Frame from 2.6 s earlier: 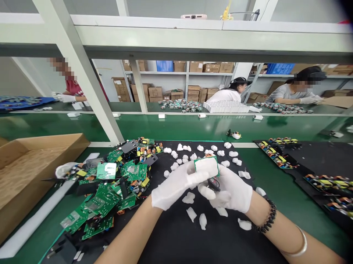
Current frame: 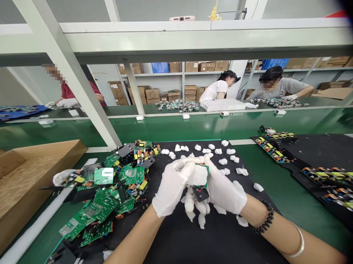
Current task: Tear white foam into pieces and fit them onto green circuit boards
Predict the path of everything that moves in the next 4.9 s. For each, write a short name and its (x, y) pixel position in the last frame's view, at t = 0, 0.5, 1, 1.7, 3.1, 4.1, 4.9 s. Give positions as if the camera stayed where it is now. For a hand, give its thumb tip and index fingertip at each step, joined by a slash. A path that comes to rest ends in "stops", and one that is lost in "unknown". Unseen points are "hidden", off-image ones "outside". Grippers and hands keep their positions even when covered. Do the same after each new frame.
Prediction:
green circuit board with white foam pad: (199, 179) (199, 182) (198, 182) (198, 179) (202, 170) (207, 162) (207, 165)
left hand: (195, 161)/(202, 159) (202, 167)/(202, 170) (202, 168)/(197, 174) (205, 170)/(202, 154) (201, 175)/(204, 149) (194, 166)/(198, 161) (194, 163)/(197, 155)

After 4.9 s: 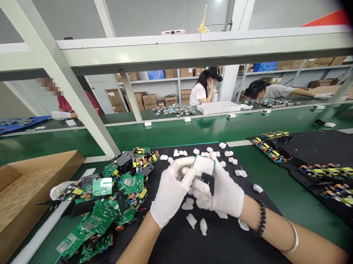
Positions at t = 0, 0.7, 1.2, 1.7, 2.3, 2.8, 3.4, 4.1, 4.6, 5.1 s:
green circuit board with white foam pad: (205, 170) (202, 166) (193, 167) (192, 179) (196, 181) (193, 180) (190, 180) (187, 185) stops
left hand: (192, 169)/(194, 161) (175, 156)/(182, 149) (177, 158)/(187, 154) (188, 164)/(191, 158) (195, 170)/(194, 160) (191, 163)/(191, 158) (188, 164)/(192, 164) (191, 169)/(191, 170) (195, 170)/(192, 172) (196, 175)/(193, 171)
right hand: (209, 156)/(192, 171) (209, 153)/(192, 167) (191, 180)/(194, 152) (194, 183)/(184, 161) (196, 184)/(186, 162) (196, 184)/(185, 166) (192, 188)/(188, 167) (189, 195)/(184, 174) (190, 193)/(184, 173) (191, 193)/(179, 169)

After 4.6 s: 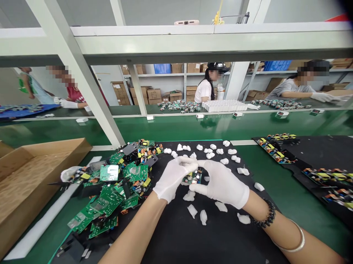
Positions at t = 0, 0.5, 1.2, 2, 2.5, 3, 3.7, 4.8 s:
green circuit board with white foam pad: (192, 177) (192, 177) (192, 171) (192, 170) (191, 168) (193, 168) (193, 171) (192, 128)
left hand: (200, 163)/(196, 164) (200, 167)/(197, 164) (191, 153)/(198, 157) (191, 154)/(196, 154) (188, 153)/(192, 153) (191, 157)/(194, 154) (194, 158)/(194, 154) (157, 140)/(175, 135)
right hand: (193, 184)/(189, 165) (194, 185)/(184, 161) (193, 181)/(191, 150) (193, 180)/(191, 152) (191, 179)/(187, 155) (198, 177)/(193, 152) (197, 178)/(196, 155) (192, 135)/(193, 123)

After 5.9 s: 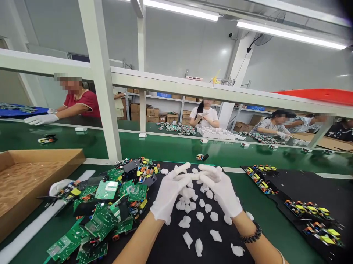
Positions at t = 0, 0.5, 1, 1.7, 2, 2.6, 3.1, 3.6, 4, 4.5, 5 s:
left hand: (192, 177)/(190, 164) (181, 170)/(176, 163) (194, 177)/(186, 158) (197, 192)/(184, 157) (198, 187)/(184, 156) (202, 185)/(196, 167) (196, 180)/(193, 162) (201, 185)/(198, 163) (194, 183)/(192, 166) (186, 177)/(178, 160) (201, 190)/(205, 176)
right hand: (201, 177)/(199, 168) (212, 170)/(211, 170) (207, 179)/(200, 178) (198, 189)/(193, 188) (198, 184)/(196, 186) (198, 182)/(198, 188) (197, 182)/(198, 194) (199, 185)/(199, 196) (195, 182)/(197, 190) (196, 177)/(195, 181) (198, 178)/(199, 183)

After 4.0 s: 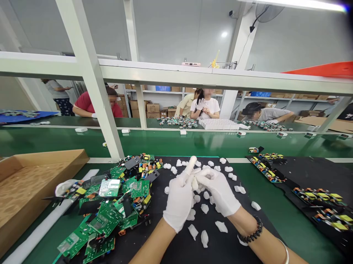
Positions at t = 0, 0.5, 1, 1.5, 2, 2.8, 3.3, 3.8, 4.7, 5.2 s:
left hand: (196, 177)/(193, 159) (186, 171)/(178, 154) (203, 183)/(207, 168) (208, 206)/(215, 174) (196, 176)/(185, 153) (200, 180)/(200, 158) (210, 192)/(216, 170) (209, 177)/(191, 159) (177, 160)/(180, 151) (177, 163)/(177, 155)
right hand: (197, 176)/(199, 183) (197, 171)/(196, 175) (199, 171)/(200, 176) (202, 175)/(203, 180) (195, 182)/(197, 186) (203, 177)/(203, 178) (200, 197)/(199, 197) (202, 197)/(215, 203) (202, 190)/(195, 186) (200, 191)/(198, 192)

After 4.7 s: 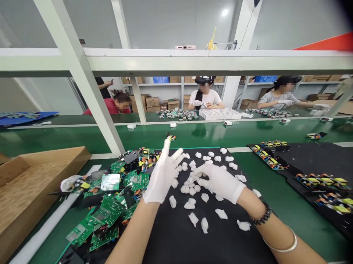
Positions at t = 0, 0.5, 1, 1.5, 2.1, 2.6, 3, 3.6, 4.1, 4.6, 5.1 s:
green circuit board: hidden hidden hidden hidden hidden hidden hidden (189, 169) (185, 171) (184, 173) (183, 166)
small white foam piece: hidden hidden (196, 166) (201, 215) stops
left hand: (173, 152)/(177, 143) (174, 155)/(175, 147) (196, 164)/(199, 159) (186, 161)/(189, 155) (177, 154)/(179, 156) (184, 171)/(187, 164) (149, 181)/(142, 165) (201, 178)/(193, 149) (181, 163)/(178, 150) (191, 172)/(199, 171) (184, 163)/(187, 158)
right hand: (201, 180)/(194, 176) (200, 181)/(197, 182) (196, 166)/(193, 160) (199, 160)/(194, 154) (195, 189)/(187, 181) (200, 177)/(194, 176) (200, 176)/(193, 178) (194, 165)/(191, 168) (184, 182)/(181, 166) (192, 168)/(184, 161) (194, 174)/(186, 159)

